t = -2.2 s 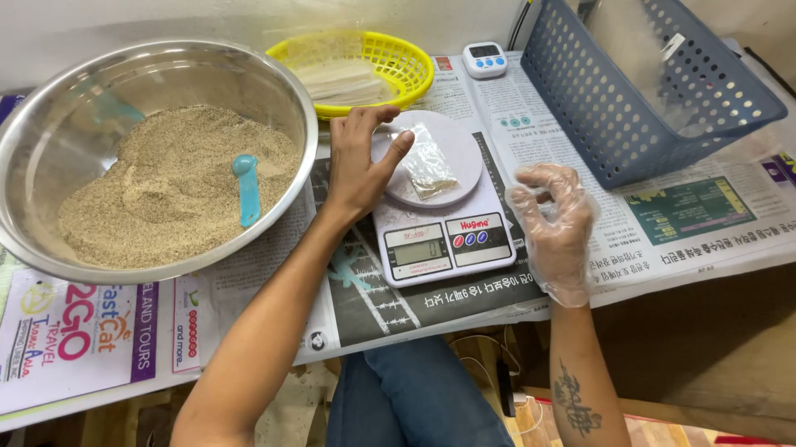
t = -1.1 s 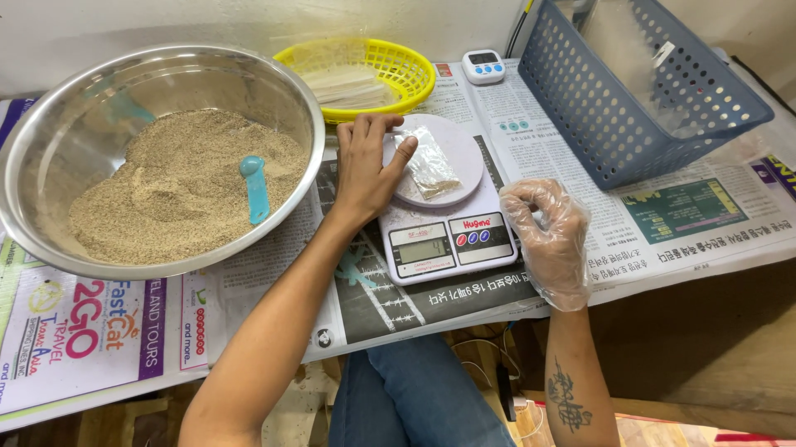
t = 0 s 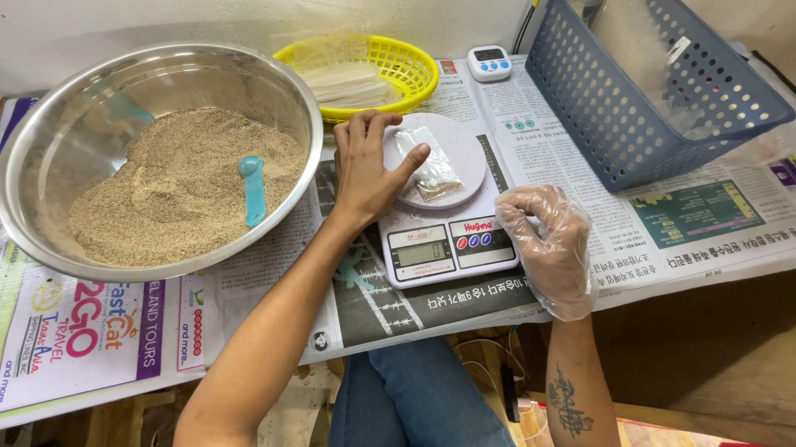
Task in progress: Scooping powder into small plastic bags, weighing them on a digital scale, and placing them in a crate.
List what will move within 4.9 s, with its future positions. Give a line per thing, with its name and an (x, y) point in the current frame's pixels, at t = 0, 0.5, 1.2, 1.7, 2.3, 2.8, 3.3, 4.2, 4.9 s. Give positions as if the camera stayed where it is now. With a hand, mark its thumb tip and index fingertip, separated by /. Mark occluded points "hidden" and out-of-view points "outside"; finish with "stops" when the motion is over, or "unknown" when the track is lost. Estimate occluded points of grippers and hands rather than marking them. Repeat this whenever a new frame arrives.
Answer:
small clear plastic bag of powder: (432, 165) (409, 162) (573, 120) (721, 41) (671, 80) (651, 86) hidden hidden hidden
left hand: (426, 148)/(398, 121) (394, 152)/(384, 115) (574, 85)/(577, 53) outside (642, 62)/(638, 58) (657, 4)/outside (508, 54)/(465, 57) (456, 56)/(481, 21) (340, 68)/(344, 67)
right hand: (497, 203)/(498, 210) (498, 206)/(499, 213) (574, 157)/(627, 79) (723, 43)/(741, 23) (723, 49)/(732, 35) (661, 89)/(651, 85) (661, 91)/(659, 82) (663, 81)/(658, 79) (569, 47)/(570, 35)

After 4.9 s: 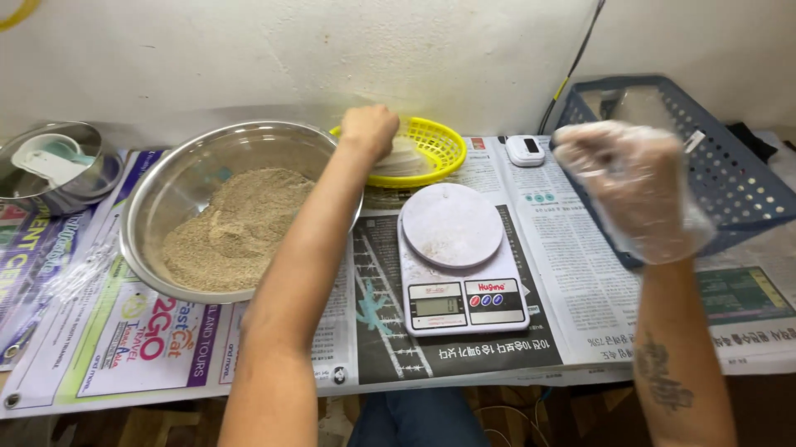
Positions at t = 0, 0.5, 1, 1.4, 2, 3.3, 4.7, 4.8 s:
small clear plastic bag: hidden hidden (438, 117) (441, 179) (439, 198) (434, 200) (442, 207) (442, 215)
left hand: (381, 136)/(385, 135) (382, 123)/(390, 128) (440, 122)/(438, 107) (447, 166)/(429, 142) (433, 204)/(424, 204) (417, 190)/(423, 192) (440, 217)/(426, 189) (446, 226)/(430, 206)
right hand: (559, 141)/(560, 131) (469, 182)/(468, 181) (454, 174)/(462, 150) (434, 193)/(444, 180) (427, 198)/(437, 181) (447, 188)/(455, 176) (459, 174)/(459, 179) (478, 161)/(474, 166)

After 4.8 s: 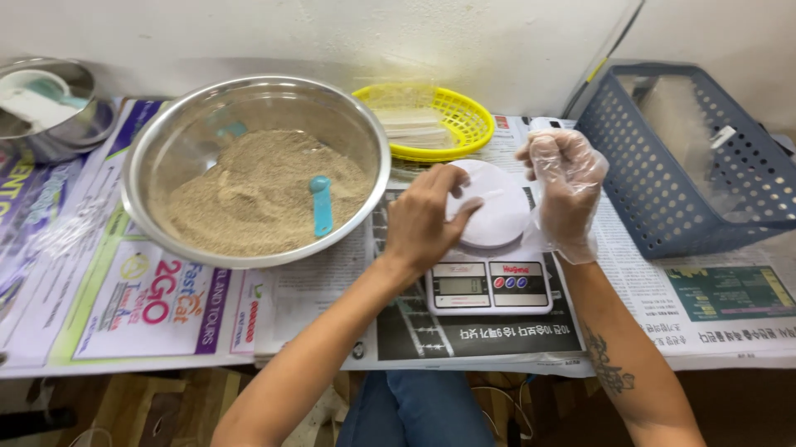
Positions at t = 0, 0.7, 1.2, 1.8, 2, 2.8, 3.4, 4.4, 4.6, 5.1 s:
small clear plastic bag: (479, 195) (207, 113) (225, 116) (228, 114) (232, 112) (221, 118) (218, 121) (179, 131) (169, 129) (195, 130)
light blue plastic measuring scoop: (322, 205) (325, 217) (297, 123) (282, 124) (283, 110) (298, 98) (284, 76) (208, 66) (196, 66) (268, 54)
left hand: (483, 207)/(467, 184) (214, 124)/(202, 119) (225, 130)/(219, 120) (227, 136)/(217, 121) (225, 136)/(216, 123) (221, 151)/(205, 126) (230, 154)/(201, 132) (109, 115)/(220, 122) (98, 115)/(216, 123) (159, 110)/(231, 124)
right hand: (528, 139)/(523, 144) (315, 227)/(316, 226) (302, 105)/(301, 109) (276, 103)/(278, 124) (283, 84)/(281, 101) (319, 73)/(302, 75) (317, 47)/(297, 48) (231, 25)/(195, 23) (201, 27)/(177, 31) (304, 21)/(288, 27)

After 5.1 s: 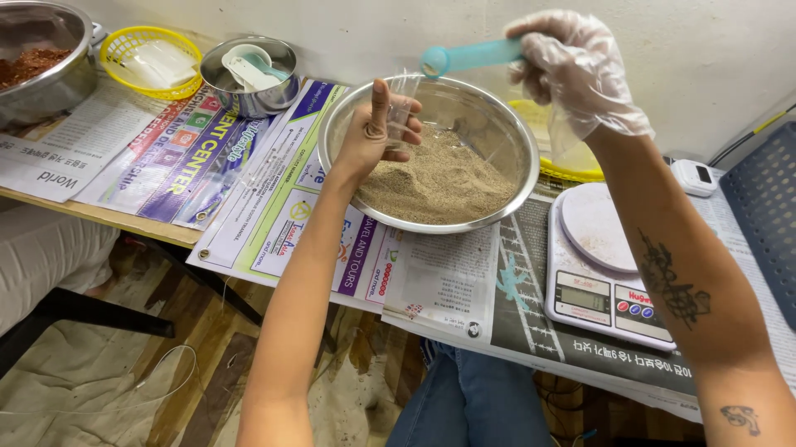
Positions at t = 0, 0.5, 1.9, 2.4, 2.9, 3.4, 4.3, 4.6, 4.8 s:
small clear plastic bag: (399, 109) (426, 108) (698, 218) (713, 218) (703, 216) (713, 216) (714, 212) (716, 213) (708, 217)
light blue plastic measuring scoop: (470, 57) (477, 185) stops
white digital timer with blue buttons: (693, 178) (693, 178) (699, 185) (757, 159) (723, 169) (696, 186) (735, 163) (708, 180) (701, 182)
left hand: (390, 88)/(420, 110) (394, 82)/(437, 86) (696, 207)/(710, 172) (776, 134)/(783, 162) (746, 180)/(737, 154) (699, 202)/(714, 175) (755, 142)/(757, 170) (707, 194)/(732, 165) (698, 203)/(715, 164)
right hand: (524, 34)/(511, 37) (506, 152)/(503, 136) (714, 229)/(707, 235) (721, 235)/(708, 245) (705, 232)/(700, 243) (714, 233)/(706, 245) (724, 233)/(710, 238) (723, 226)/(708, 237) (708, 229)/(706, 240)

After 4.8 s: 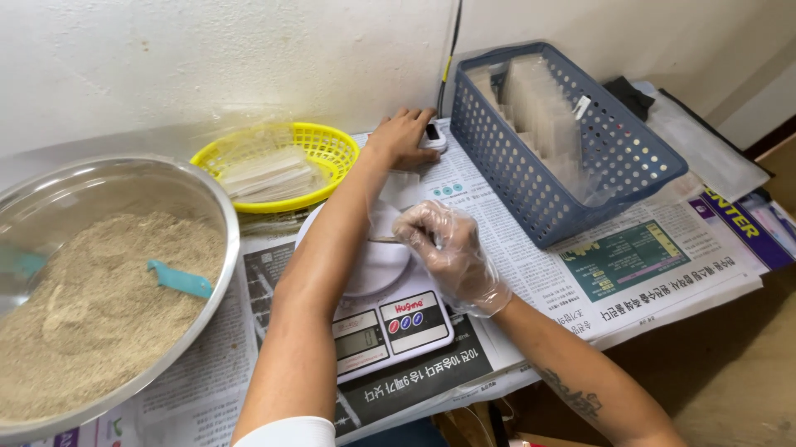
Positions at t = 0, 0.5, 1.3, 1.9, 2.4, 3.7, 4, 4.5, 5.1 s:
small clear plastic bag: (388, 214) (370, 218) (326, 225) (329, 228) (339, 216) (330, 226) (335, 226) (331, 233) (325, 245)
left hand: (439, 155)/(436, 113) (347, 165)/(363, 181) (316, 200)/(313, 199) (332, 226)/(316, 203) (341, 221)/(325, 204) (333, 235)/(329, 209) (333, 229)/(329, 233) (321, 225)/(321, 244) (322, 220)/(319, 226)
right hand: (394, 226)/(399, 236) (381, 220)/(379, 223) (343, 235)/(341, 196) (336, 228)/(333, 196) (342, 229)/(346, 184) (333, 233)/(341, 194) (332, 244)/(342, 192) (338, 234)/(331, 201) (328, 253)/(320, 211)

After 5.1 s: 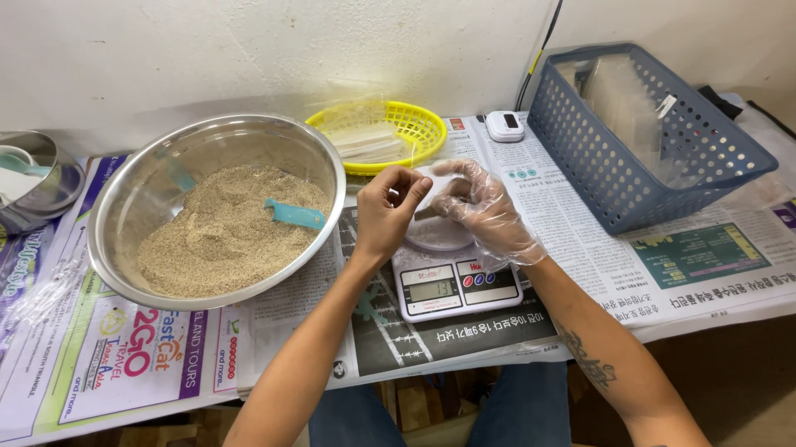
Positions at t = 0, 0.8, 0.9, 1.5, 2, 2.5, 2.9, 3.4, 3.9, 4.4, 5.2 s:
small clear plastic bag: (429, 199) (427, 203) (429, 197) (434, 189) (424, 199) (425, 196) (425, 203) (427, 197) (435, 206) (428, 218) (429, 215)
left hand: (431, 176)/(425, 183) (427, 168)/(422, 181) (424, 165)/(420, 174) (422, 159)/(426, 158) (415, 159)/(413, 158) (417, 161)/(419, 164) (420, 163)/(422, 169) (411, 169)/(412, 172) (426, 173)/(424, 173) (433, 187)/(426, 187) (416, 175)/(406, 167)
right hand: (431, 206)/(428, 170) (435, 207)/(431, 175) (445, 195)/(439, 172) (442, 196)/(450, 162) (435, 215)/(439, 173) (435, 206)/(439, 174) (434, 210)/(438, 175) (447, 179)/(438, 196) (481, 281)/(474, 272) (436, 253)/(436, 235) (464, 204)/(464, 187)

